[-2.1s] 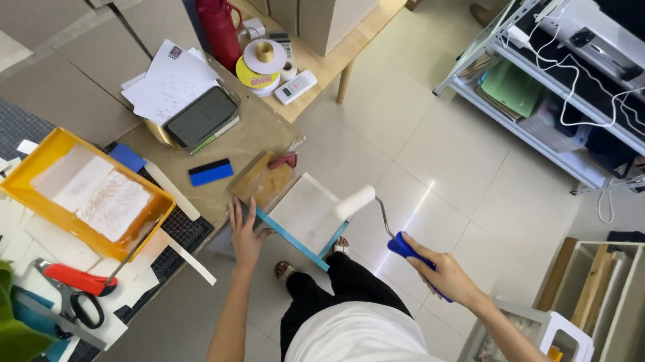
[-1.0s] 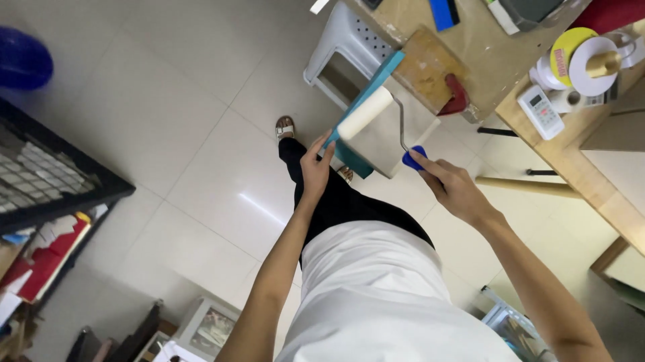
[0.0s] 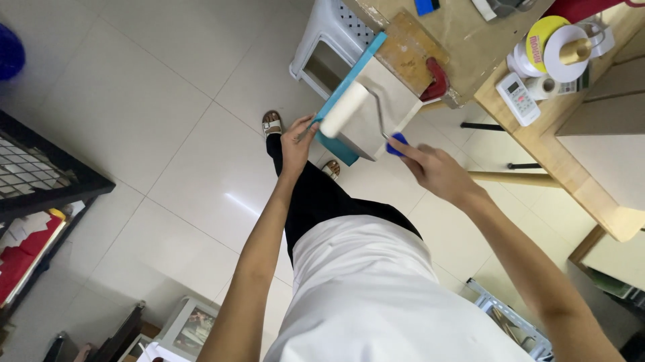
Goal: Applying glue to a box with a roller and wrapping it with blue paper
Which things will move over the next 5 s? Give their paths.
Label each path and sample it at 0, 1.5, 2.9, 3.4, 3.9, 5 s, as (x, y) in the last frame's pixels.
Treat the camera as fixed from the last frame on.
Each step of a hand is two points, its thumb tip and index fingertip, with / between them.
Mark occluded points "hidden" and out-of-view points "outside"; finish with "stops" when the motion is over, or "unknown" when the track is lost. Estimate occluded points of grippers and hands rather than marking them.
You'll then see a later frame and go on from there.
paint roller with blue handle: (384, 133) (430, 116) (479, 171) (413, 151) (400, 167) (375, 113)
cardboard box with blue paper edges: (369, 106) (368, 102) (346, 118) (361, 109) (368, 96) (369, 86)
left hand: (317, 123)/(319, 116) (318, 123)/(320, 113) (313, 137)/(317, 148) (347, 148)/(341, 148) (353, 158)/(392, 151) (315, 111)/(330, 99)
right hand: (406, 160)/(388, 141) (458, 141)/(444, 121) (481, 200)/(492, 164) (402, 178)/(426, 150) (380, 181)/(406, 178) (347, 131)/(362, 127)

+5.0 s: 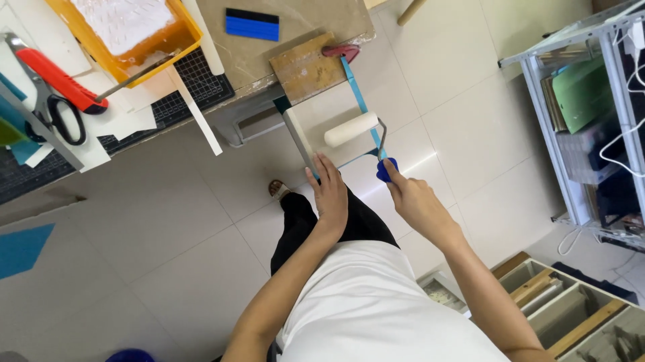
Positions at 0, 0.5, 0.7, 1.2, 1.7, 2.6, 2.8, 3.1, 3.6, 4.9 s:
paint roller with blue handle: (381, 151) (363, 111) (375, 139) (381, 148) (395, 187) (351, 135) (367, 180) (352, 169) (342, 164) (364, 201)
left hand: (331, 180)/(327, 163) (332, 177)/(326, 162) (332, 177)/(327, 163) (329, 168)/(328, 165) (333, 169)/(328, 162) (331, 177)/(288, 164) (330, 178)/(284, 164) (330, 178)/(283, 164) (330, 177)/(279, 166) (336, 173)/(285, 163)
right hand: (389, 185)/(385, 165) (373, 143)/(368, 122) (385, 170)/(381, 148) (390, 182)/(385, 159) (404, 219)/(399, 196) (359, 167)/(351, 142) (377, 215)/(369, 190) (360, 205)/(351, 178) (349, 198)/(340, 170) (371, 237)/(366, 211)

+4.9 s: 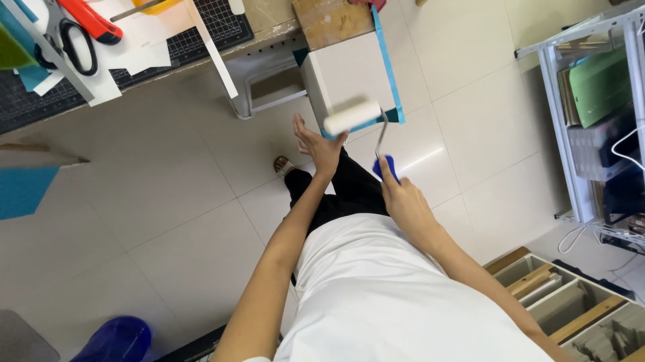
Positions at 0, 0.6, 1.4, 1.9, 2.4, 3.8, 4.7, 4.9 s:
paint roller with blue handle: (379, 149) (369, 116) (388, 136) (388, 125) (402, 138) (396, 58) (390, 117) (368, 77)
cardboard box with blue paper edges: (351, 80) (350, 75) (357, 72) (362, 71) (366, 69) (366, 70) (353, 69) (347, 68)
left hand: (349, 126)/(298, 114) (353, 124)/(299, 115) (354, 123)/(303, 113) (359, 121)/(306, 112) (362, 119)/(306, 115) (364, 121)/(310, 117) (359, 121)/(304, 115) (358, 119)/(303, 115)
right hand: (383, 186)/(380, 159) (368, 154)/(367, 124) (390, 171)/(389, 147) (390, 161)/(390, 138) (404, 173)/(405, 151) (399, 93)/(394, 71) (391, 152)/(385, 125) (368, 107)/(364, 83)

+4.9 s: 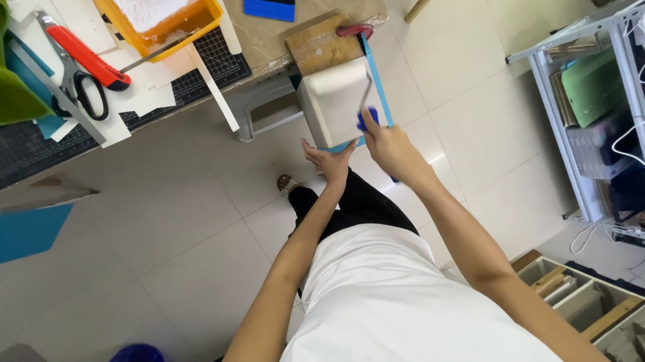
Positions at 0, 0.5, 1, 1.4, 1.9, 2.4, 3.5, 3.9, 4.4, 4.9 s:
paint roller with blue handle: (363, 104) (346, 101) (424, 178) (441, 160) (387, 91) (397, 123) (406, 162) (260, 49) (191, 32) (201, 35)
cardboard box with blue paper edges: (343, 99) (347, 101) (350, 104) (342, 106) (344, 103) (345, 102) (350, 95) (366, 91) stops
left hand: (356, 141)/(304, 139) (353, 138)/(304, 138) (334, 147)/(301, 142) (329, 154)/(300, 147) (352, 142)/(318, 131) (345, 164)/(312, 131) (326, 171)/(300, 136) (242, 264)/(236, 255) (234, 322)/(225, 320) outside
right hand: (365, 132)/(360, 109) (345, 137)/(342, 110) (434, 202)/(430, 174) (450, 183)/(449, 157) (399, 122)/(390, 102) (412, 155)/(402, 131) (422, 190)/(413, 165) (268, 96)/(258, 53) (205, 76)/(177, 26) (14, 108)/outside

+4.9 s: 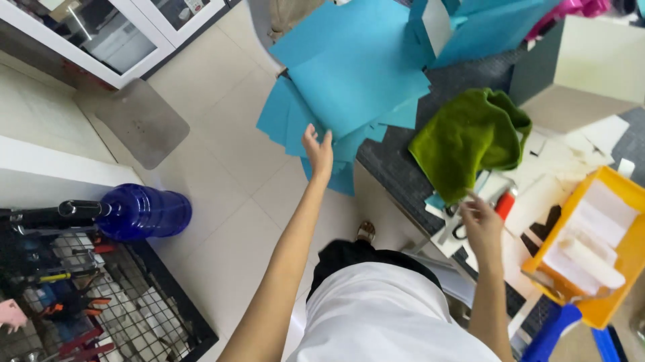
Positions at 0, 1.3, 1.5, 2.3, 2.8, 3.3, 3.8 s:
long blue paper sheet: hidden hidden hidden outside outside (320, 20) (270, 45)
bunch of blue paper sheets: (358, 70) (407, 45) (350, 29) (375, 40) (366, 27) (399, 41) (396, 53)
small blue paper sheet: (302, 123) (304, 79) (320, 90) hidden hidden hidden hidden
left hand: (328, 133)/(310, 125) (263, 64)/(254, 56) (303, 76)/(300, 65) (328, 86)/(320, 65) (355, 100)/(368, 93) (325, 55)/(317, 49) (267, 16)/(271, 21)
right hand: (462, 206)/(468, 191) (387, 144)/(394, 129) (344, 135)/(340, 109) (374, 122)/(383, 105) (368, 100)/(373, 85) (413, 106)/(403, 108) (407, 114)/(407, 105)

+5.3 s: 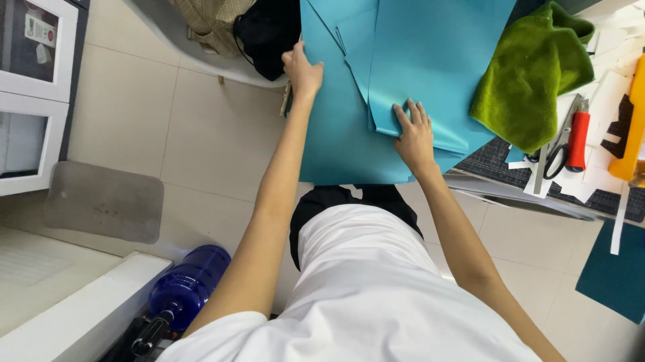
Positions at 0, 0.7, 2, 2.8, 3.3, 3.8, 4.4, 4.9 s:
long blue paper sheet: (333, 116) (219, 97) outside outside outside outside outside outside
bunch of blue paper sheets: (433, 65) (438, 65) (467, 126) (467, 126) (467, 126) hidden hidden hidden
left hand: (319, 62)/(302, 43) (168, 87)/(154, 78) (612, 304)/(612, 279) outside outside outside outside outside
right hand: (400, 136)/(396, 105) (405, 111)/(408, 102) outside outside outside outside outside outside

